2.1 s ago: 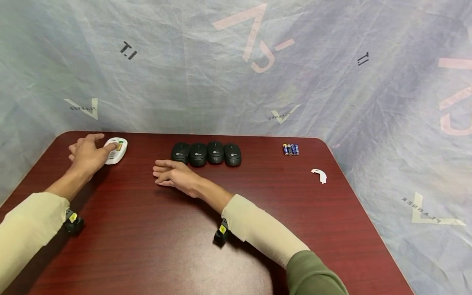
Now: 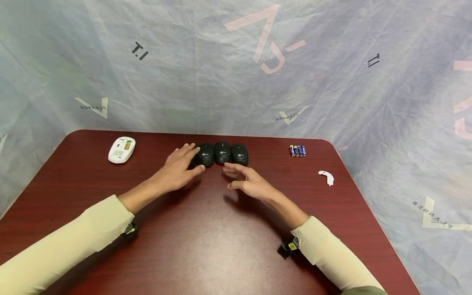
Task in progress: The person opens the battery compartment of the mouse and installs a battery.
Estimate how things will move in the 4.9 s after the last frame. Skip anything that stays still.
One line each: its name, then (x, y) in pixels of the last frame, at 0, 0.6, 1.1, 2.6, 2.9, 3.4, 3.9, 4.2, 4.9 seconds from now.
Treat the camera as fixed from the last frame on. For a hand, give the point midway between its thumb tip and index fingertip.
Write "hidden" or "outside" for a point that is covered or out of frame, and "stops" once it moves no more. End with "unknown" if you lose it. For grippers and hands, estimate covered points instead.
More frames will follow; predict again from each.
black wireless mouse: (240, 154) (240, 154) (240, 156) (239, 167) (238, 172) (228, 179) (225, 182) stops
left hand: (201, 157) (224, 162) (238, 163) (240, 177) unknown
right hand: (227, 175) (243, 165) (247, 165) (244, 177) (241, 182) (232, 191) (230, 192) (234, 182) (230, 186)

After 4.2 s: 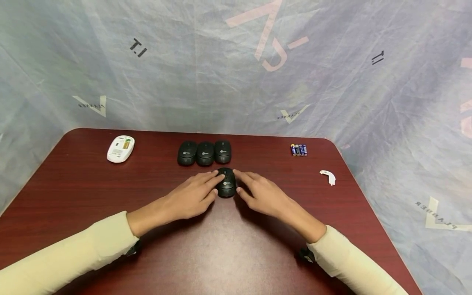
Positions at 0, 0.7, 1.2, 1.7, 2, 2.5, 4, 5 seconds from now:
black battery cover: hidden hidden hidden hidden (229, 169) (230, 165) (230, 160) (255, 168)
left hand: (221, 184) (224, 185) (225, 179) (226, 173) (226, 171) (229, 167) (225, 168) (222, 169)
right hand: (235, 181) (231, 185) (233, 180) (234, 175) (234, 175) (232, 172) (232, 162) (255, 169)

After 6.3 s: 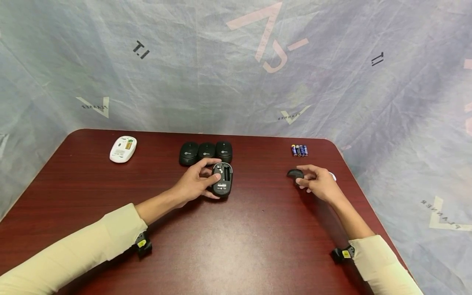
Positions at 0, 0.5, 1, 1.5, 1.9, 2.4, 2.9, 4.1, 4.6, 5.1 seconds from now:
black battery cover: (296, 174) (306, 174) (312, 175) stops
blue AA battery: (305, 150) (305, 150) (305, 150) (305, 150) (305, 150) (305, 150) (305, 150) (308, 149) (315, 146) (315, 145)
right hand: (297, 174) (308, 174) (315, 177) (316, 174) (315, 163) (313, 153) (308, 148) (309, 148) (315, 143) unknown

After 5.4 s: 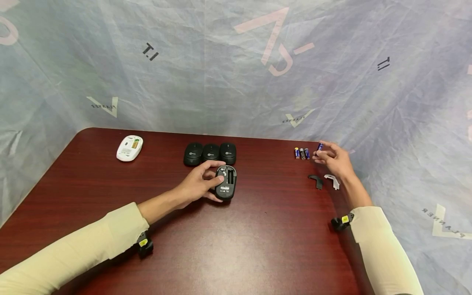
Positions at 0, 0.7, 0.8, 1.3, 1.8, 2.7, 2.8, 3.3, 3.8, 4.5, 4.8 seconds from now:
blue AA battery: (319, 147) (300, 153) (297, 153) (277, 160) (261, 163) (244, 163) (243, 162) (236, 167) (232, 174) (230, 178) (228, 181)
right hand: (320, 147) (299, 151) (296, 153) (276, 159) (260, 163) (243, 164) (242, 163) (234, 166) (231, 170) (230, 171) (229, 174)

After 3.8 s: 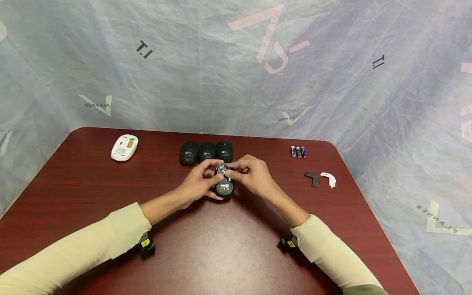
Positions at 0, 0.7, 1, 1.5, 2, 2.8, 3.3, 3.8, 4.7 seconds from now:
black wireless mouse: (224, 179) (221, 181) (219, 184) (219, 184) (219, 180) (204, 189) (187, 188) (174, 187) (141, 182)
blue AA battery: (228, 173) (226, 177) (224, 180) (224, 180) (224, 176) (210, 184) (194, 183) (181, 181) (148, 175)
left hand: (223, 169) (221, 167) (221, 169) (222, 170) (220, 169) (205, 179) (188, 179) (173, 177) (138, 172)
right hand: (227, 169) (226, 169) (225, 173) (224, 172) (225, 170) (212, 185) (198, 187) (184, 186) (150, 185)

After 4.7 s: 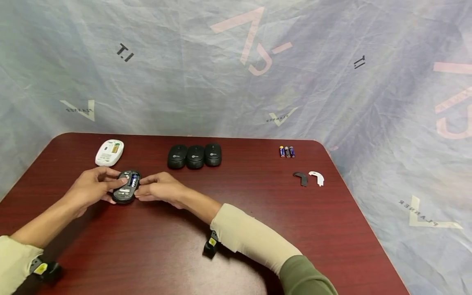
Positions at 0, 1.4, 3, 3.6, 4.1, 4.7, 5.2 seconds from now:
black wireless mouse: (126, 187) (84, 182) (68, 179) stops
blue AA battery: (134, 180) (91, 175) (76, 172) stops
left hand: (124, 178) (72, 171) (57, 165) (63, 152) (88, 152) (121, 161) (147, 167)
right hand: (136, 190) (90, 189) (82, 189) (110, 180) (127, 177) (156, 182) (181, 180)

